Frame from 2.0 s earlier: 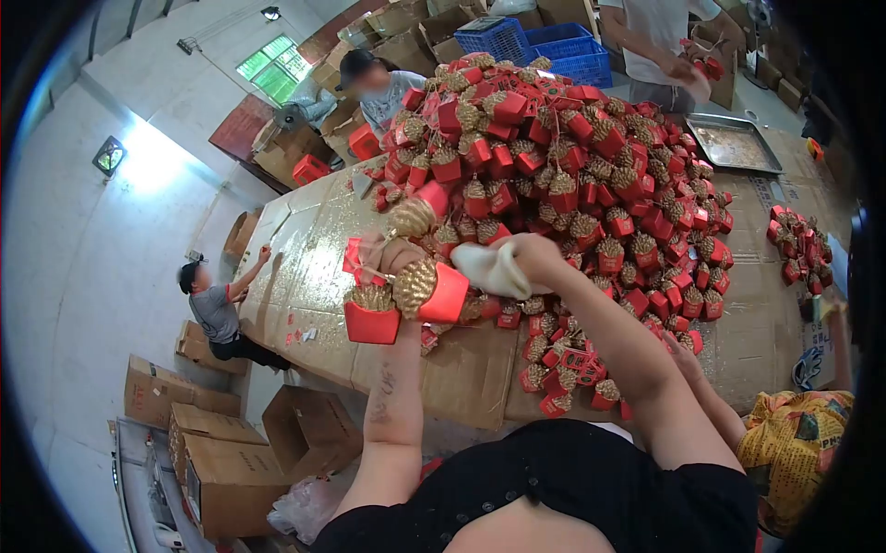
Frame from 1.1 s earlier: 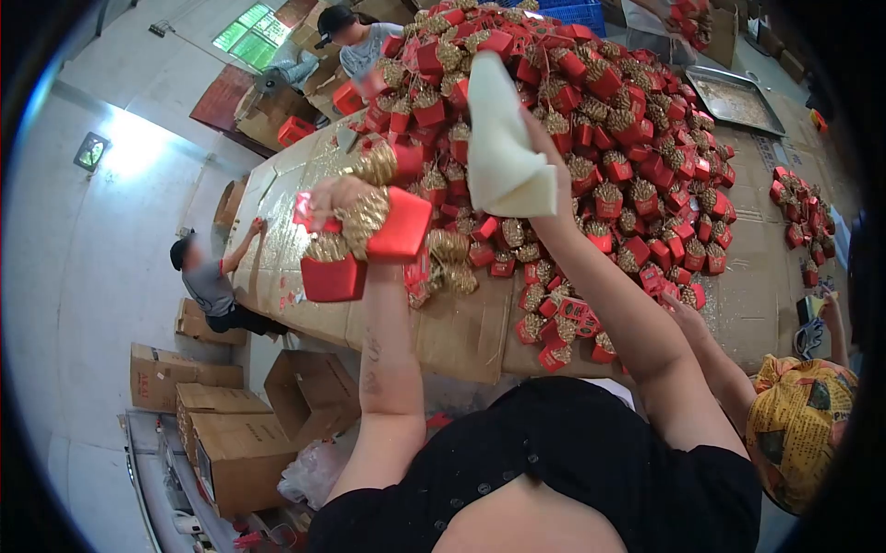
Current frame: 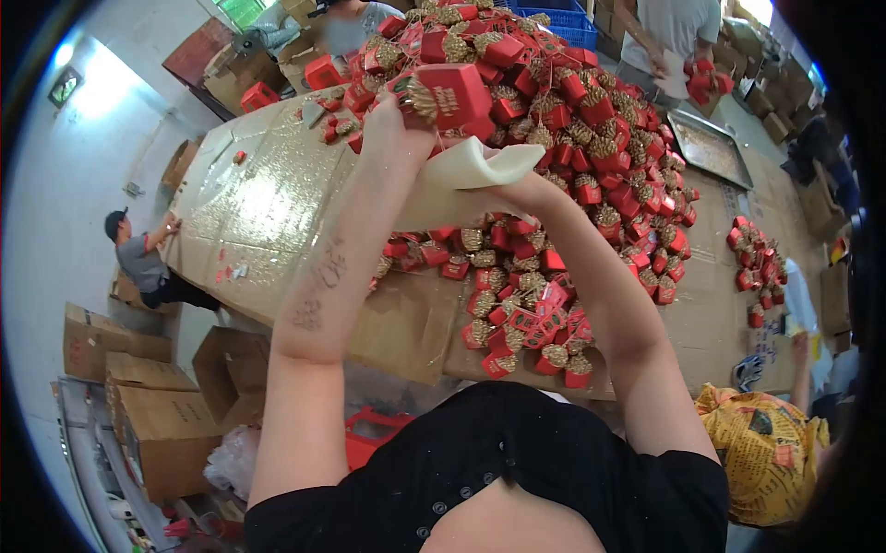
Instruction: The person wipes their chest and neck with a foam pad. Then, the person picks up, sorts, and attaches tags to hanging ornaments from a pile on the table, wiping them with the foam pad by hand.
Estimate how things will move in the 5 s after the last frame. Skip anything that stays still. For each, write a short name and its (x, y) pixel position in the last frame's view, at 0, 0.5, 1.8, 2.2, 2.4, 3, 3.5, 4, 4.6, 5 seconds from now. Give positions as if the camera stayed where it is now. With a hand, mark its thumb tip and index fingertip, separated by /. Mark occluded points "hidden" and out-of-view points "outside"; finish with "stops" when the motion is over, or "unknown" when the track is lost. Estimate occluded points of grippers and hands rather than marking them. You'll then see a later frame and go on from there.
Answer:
white foam pad: (464, 177) (485, 117) (523, 223) (462, 241) (569, 222) (572, 183) (507, 199) (482, 212) (506, 146) (519, 158)
bunch of red and gold fries ornaments: (440, 100) (490, 237) (462, 236) (460, 231) (460, 229) (469, 213) (461, 215) (443, 228) (407, 221) (376, 250)
left hand: (385, 87)/(403, 77) (442, 147)/(460, 144) (448, 196)/(447, 193) (442, 199)/(460, 197) (420, 191)/(432, 199) (422, 187)/(434, 190) (447, 187)/(471, 177) (410, 207)/(407, 203) (360, 190)/(365, 199) (322, 193)/(333, 211)
right hand: (458, 189)/(446, 164) (526, 73)/(501, 62) (547, 245)/(535, 204) (502, 276)/(456, 258) (550, 249)/(544, 212) (554, 224)/(553, 178) (514, 233)/(505, 191) (481, 219)/(483, 197) (511, 176)/(501, 139) (530, 157)/(515, 141)

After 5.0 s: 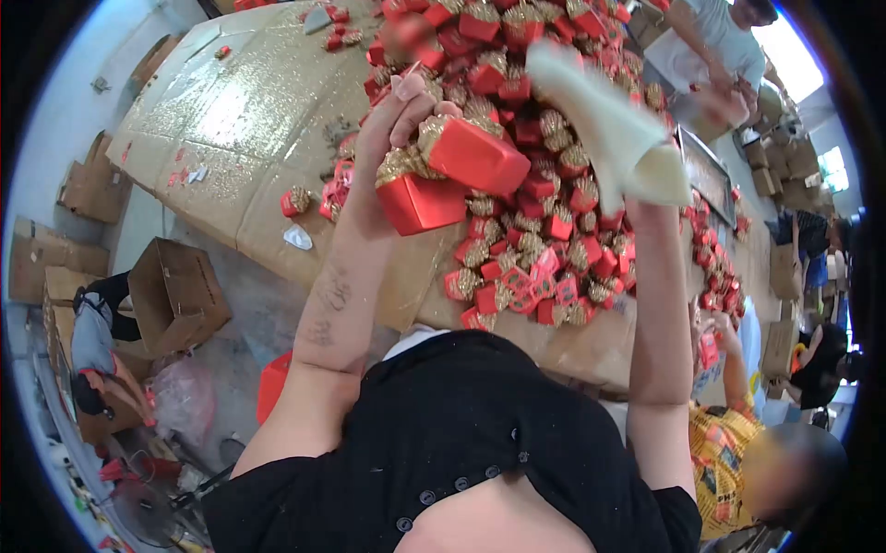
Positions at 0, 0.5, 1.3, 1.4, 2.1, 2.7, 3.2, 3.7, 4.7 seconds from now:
white foam pad: (609, 127) (482, 186) (601, 175) (562, 175) (585, 249) (608, 288) (621, 304) (605, 310) (615, 373)
bunch of red and gold fries ornaments: (446, 169) (427, 212) (457, 177) (434, 164) (496, 164) (572, 211) (607, 227) (591, 230) (687, 251)
left hand: (391, 77)/(403, 102) (429, 111)/(439, 136) (429, 135)/(464, 133) (433, 137)/(460, 132) (465, 132)/(490, 127) (559, 113)/(569, 140) (616, 128)/(617, 163) (613, 145)/(610, 182) (707, 245)/(695, 230)
right hand: (626, 132)/(607, 109) (552, 204)/(525, 173) (582, 200)/(590, 162) (566, 223)/(558, 184) (584, 282)/(582, 253) (601, 311)/(618, 279) (643, 309)/(629, 297) (610, 325)/(621, 303) (609, 387)/(625, 367)

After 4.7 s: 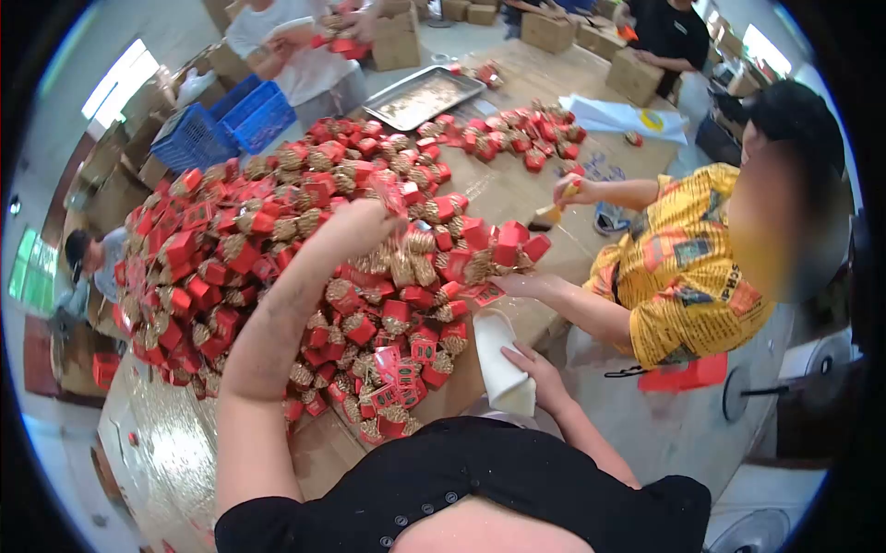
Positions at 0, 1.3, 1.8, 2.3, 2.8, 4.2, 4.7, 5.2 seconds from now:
white foam pad: (503, 362) (417, 346) (306, 536) (287, 532) (279, 494) (316, 465) stops
bunch of red and gold fries ornaments with tags: hidden hidden hidden (143, 292) (115, 270) (326, 367) (308, 388) (335, 370)
left hand: (402, 222)/(388, 224) (403, 399)/(378, 352) (301, 550)/(291, 552) (276, 544)/(271, 543) (270, 504)/(258, 497) (301, 359)/(309, 364) (273, 346)/(283, 338) (293, 365)/(294, 356)
right hand: (515, 373)/(503, 350) (418, 329)/(405, 329) (209, 380)/(200, 376) (156, 283)/(154, 266) (64, 208)/(68, 193) (317, 285)/(321, 276) (309, 379)/(297, 339) (347, 308)/(344, 300)

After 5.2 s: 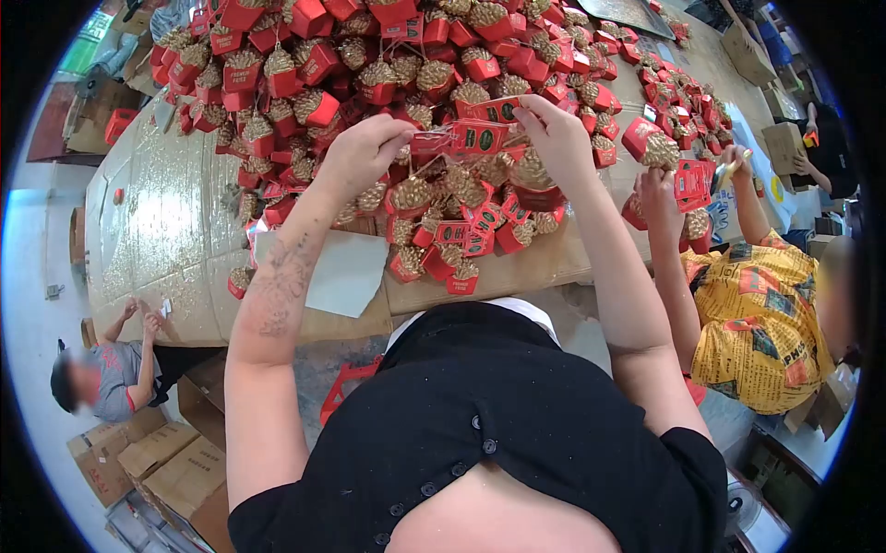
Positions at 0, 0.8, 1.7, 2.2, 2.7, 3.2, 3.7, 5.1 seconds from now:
bunch of red and gold fries ornaments with tags: (460, 173) (416, 163) (437, 185) (344, 225) (305, 261) (323, 231) (310, 274) (312, 260)
left hand: (409, 139)/(413, 129) (297, 97)/(321, 100) (367, 219)/(366, 216) (293, 175)/(303, 195) (218, 157)/(292, 163) (292, 225)/(311, 199) (176, 150)/(235, 158) (360, 225)/(340, 163)
right hand: (522, 113)/(520, 103) (531, 129)/(538, 127) (585, 71)/(581, 67) (510, 123)/(514, 117) (305, 265)/(274, 142) (331, 197)/(301, 123) (328, 262)/(309, 181) (302, 240)/(245, 186)

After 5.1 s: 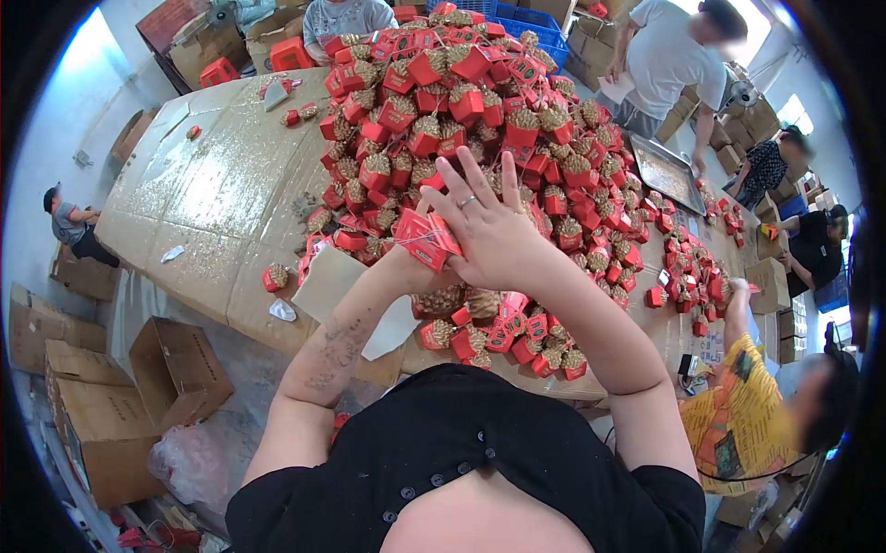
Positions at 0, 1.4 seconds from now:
white foam pad: (353, 300) (305, 243)
bunch of red and gold fries ornaments with tags: (440, 270) (254, 298)
left hand: (479, 265)/(488, 218) (240, 285)/(246, 274)
right hand: (449, 251)/(437, 192) (344, 252)/(330, 212)

